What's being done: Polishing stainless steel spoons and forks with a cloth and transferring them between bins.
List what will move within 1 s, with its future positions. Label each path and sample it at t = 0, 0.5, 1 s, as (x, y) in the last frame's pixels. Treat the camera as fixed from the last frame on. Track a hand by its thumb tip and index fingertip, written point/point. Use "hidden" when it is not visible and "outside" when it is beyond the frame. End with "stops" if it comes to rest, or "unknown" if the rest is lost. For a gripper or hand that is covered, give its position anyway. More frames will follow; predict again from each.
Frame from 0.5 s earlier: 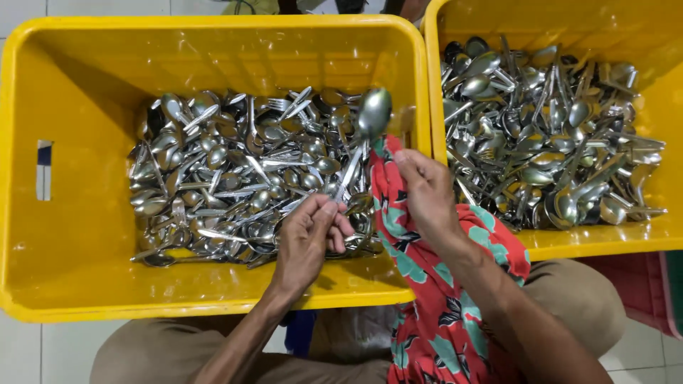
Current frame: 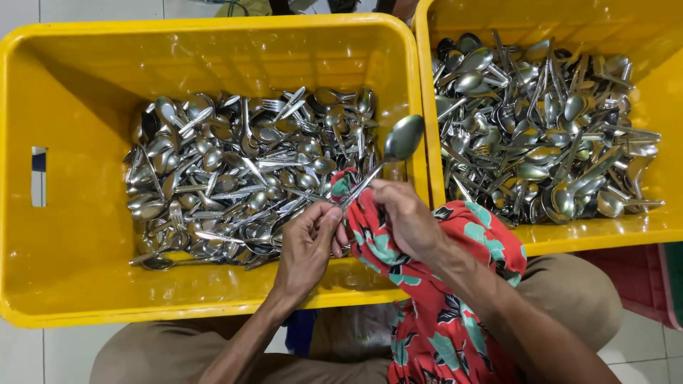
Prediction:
stainless steel spoon: (378, 167) (365, 168) (348, 219)
left hand: (335, 213)/(348, 222) (336, 207)/(345, 201) (341, 222)/(351, 222)
right hand: (375, 200)/(375, 207) (355, 206)/(352, 217) (362, 220)/(348, 207)

